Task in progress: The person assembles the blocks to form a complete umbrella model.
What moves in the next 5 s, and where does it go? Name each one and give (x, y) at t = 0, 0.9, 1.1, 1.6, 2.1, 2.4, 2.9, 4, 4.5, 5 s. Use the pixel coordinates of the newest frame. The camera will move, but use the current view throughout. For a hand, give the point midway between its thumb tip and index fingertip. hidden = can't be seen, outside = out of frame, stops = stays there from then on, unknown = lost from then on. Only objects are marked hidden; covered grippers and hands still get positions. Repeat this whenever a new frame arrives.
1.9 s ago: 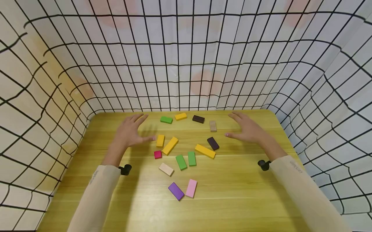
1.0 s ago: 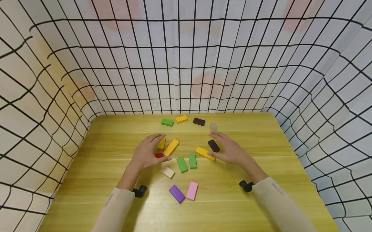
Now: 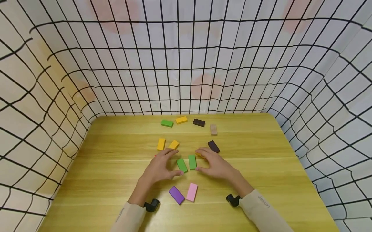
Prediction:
green rectangular block: (192, 162) (193, 162) (192, 161) (191, 156) (189, 152) stops
left hand: (183, 161) (186, 166) (186, 165) (186, 165) (187, 165) (187, 166) (186, 166) (189, 166) (192, 166) (192, 165)
right hand: (198, 159) (194, 162) (194, 160) (192, 155) (191, 151) stops

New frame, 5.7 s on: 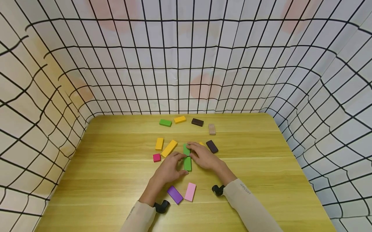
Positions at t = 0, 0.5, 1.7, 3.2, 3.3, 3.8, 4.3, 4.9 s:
pink rectangular block: (191, 192) (191, 192) (191, 192) (190, 192) (190, 191) (188, 185) (186, 179) (187, 178)
left hand: (190, 164) (190, 163) (190, 164) (194, 192) (194, 191) (192, 185) (191, 180) (191, 179)

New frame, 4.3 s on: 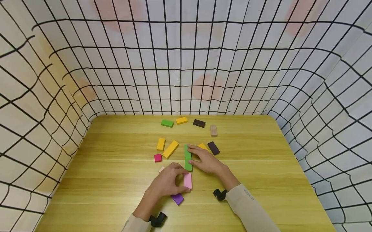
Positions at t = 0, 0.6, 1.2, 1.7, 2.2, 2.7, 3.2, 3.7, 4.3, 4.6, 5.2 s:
left hand: (192, 181) (192, 180) (192, 174) (191, 165) stops

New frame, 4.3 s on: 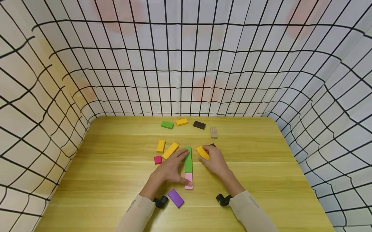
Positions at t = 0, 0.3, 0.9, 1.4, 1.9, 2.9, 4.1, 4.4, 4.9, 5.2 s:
long yellow block: (203, 153) (203, 153) (202, 146) (198, 143) (194, 141) (194, 144) (195, 145) stops
right hand: (203, 152) (203, 153) (201, 145) (198, 141) (194, 140) (194, 143) (194, 144) (192, 148) (191, 160) (190, 163)

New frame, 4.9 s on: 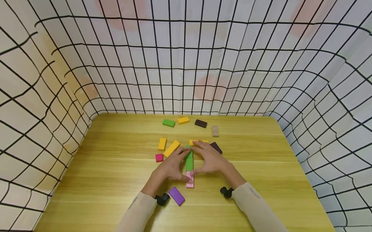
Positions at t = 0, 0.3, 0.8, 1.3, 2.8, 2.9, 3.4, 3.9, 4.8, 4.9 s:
long yellow block: (171, 148) (171, 148) (171, 148) (171, 148) (175, 146) (175, 146) (175, 145) (174, 141) (179, 140) (179, 141)
left hand: (194, 164) (194, 165) (194, 166) (194, 166) (178, 149) (178, 150) (177, 149) (177, 142) (184, 140) (185, 140)

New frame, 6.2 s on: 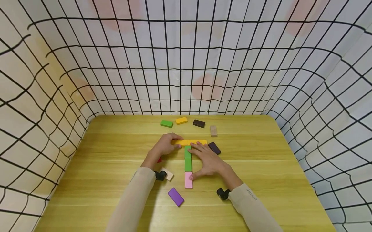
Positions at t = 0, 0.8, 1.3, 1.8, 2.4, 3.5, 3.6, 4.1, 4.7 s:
dark brown rectangular block: (214, 148) (214, 148) (214, 148) (214, 148) (214, 149) (211, 144) (211, 143) (212, 139) (210, 140)
left hand: (185, 142) (189, 153) unknown

